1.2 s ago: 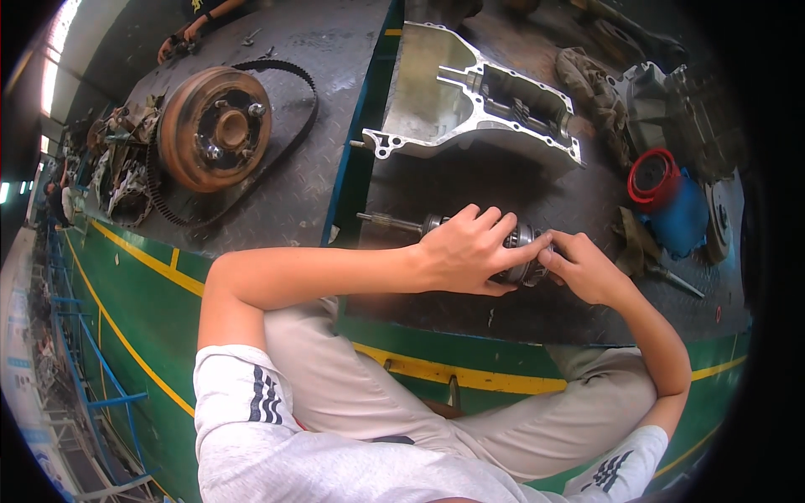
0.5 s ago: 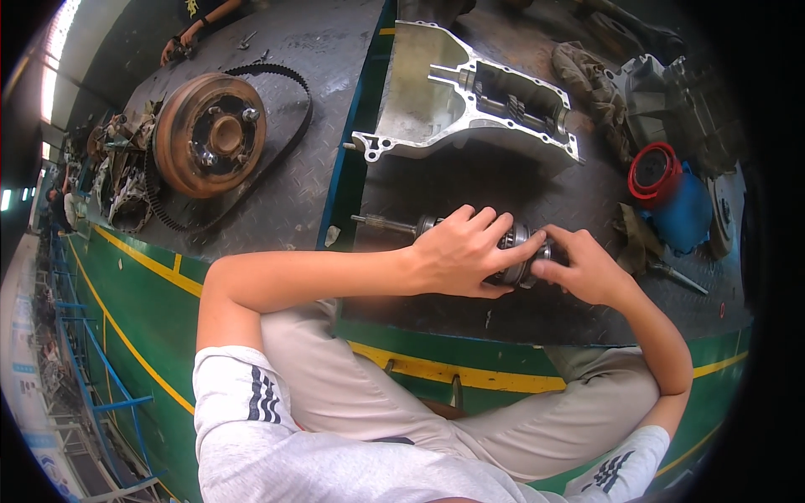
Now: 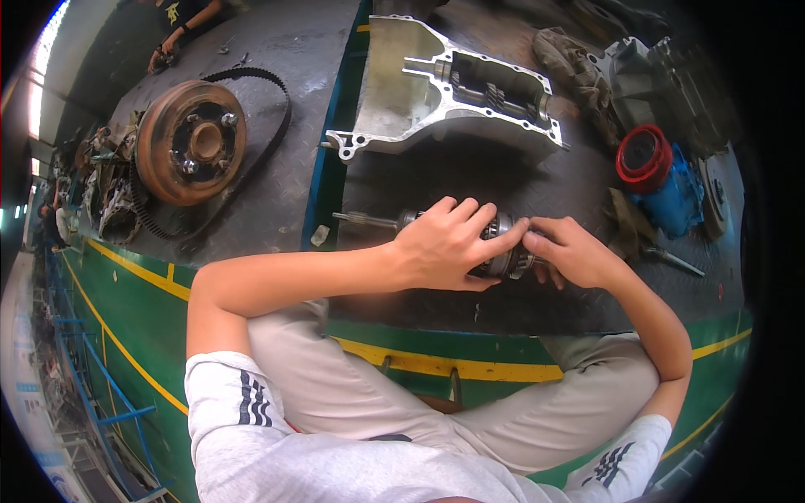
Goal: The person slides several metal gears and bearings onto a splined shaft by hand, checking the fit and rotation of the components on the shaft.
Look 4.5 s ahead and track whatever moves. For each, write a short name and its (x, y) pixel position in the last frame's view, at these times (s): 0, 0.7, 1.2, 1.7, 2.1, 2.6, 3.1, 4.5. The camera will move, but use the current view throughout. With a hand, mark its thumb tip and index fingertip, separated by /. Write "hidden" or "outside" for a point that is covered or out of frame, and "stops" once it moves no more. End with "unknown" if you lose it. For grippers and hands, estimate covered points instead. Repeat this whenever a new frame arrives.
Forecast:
steel splined shaft with gears: (491, 244) (483, 243) (485, 243) (485, 241) (487, 242) (487, 241) (485, 242) (487, 224)
left hand: (487, 277)/(525, 223) (481, 272)/(517, 216) (477, 273)/(522, 221) (476, 271)/(518, 217) stops
right hand: (520, 248)/(524, 245) (518, 231)/(521, 240) (539, 201)/(524, 229) (537, 199)/(540, 238) (536, 225)/(532, 227) (547, 230)/(541, 232) (548, 244)/(525, 218) (518, 258)/(530, 226)

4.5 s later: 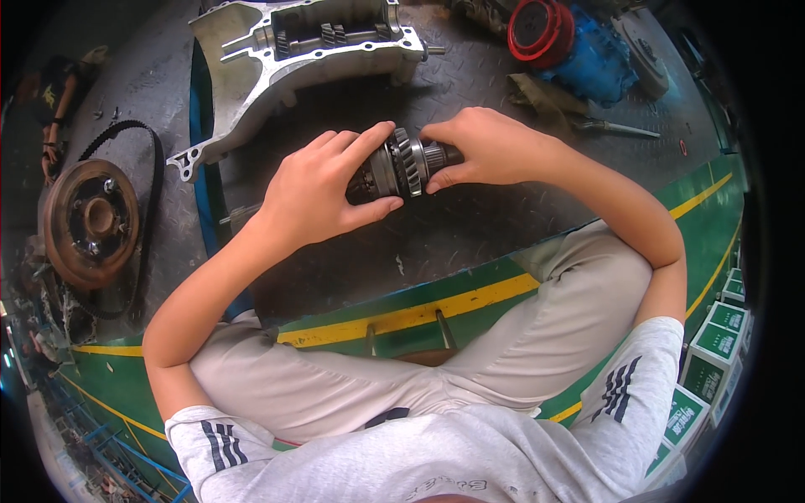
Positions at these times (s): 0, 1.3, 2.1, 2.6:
steel splined shaft with gears: (381, 167) (382, 162) (364, 147) (366, 141)
left hand: (385, 202)/(389, 123) (378, 198)/(366, 118) (347, 175)/(347, 110) (355, 167)/(347, 105)
right hand: (431, 189)/(435, 149) (417, 186)/(391, 122) (396, 180)/(420, 143) (416, 156)/(434, 132)

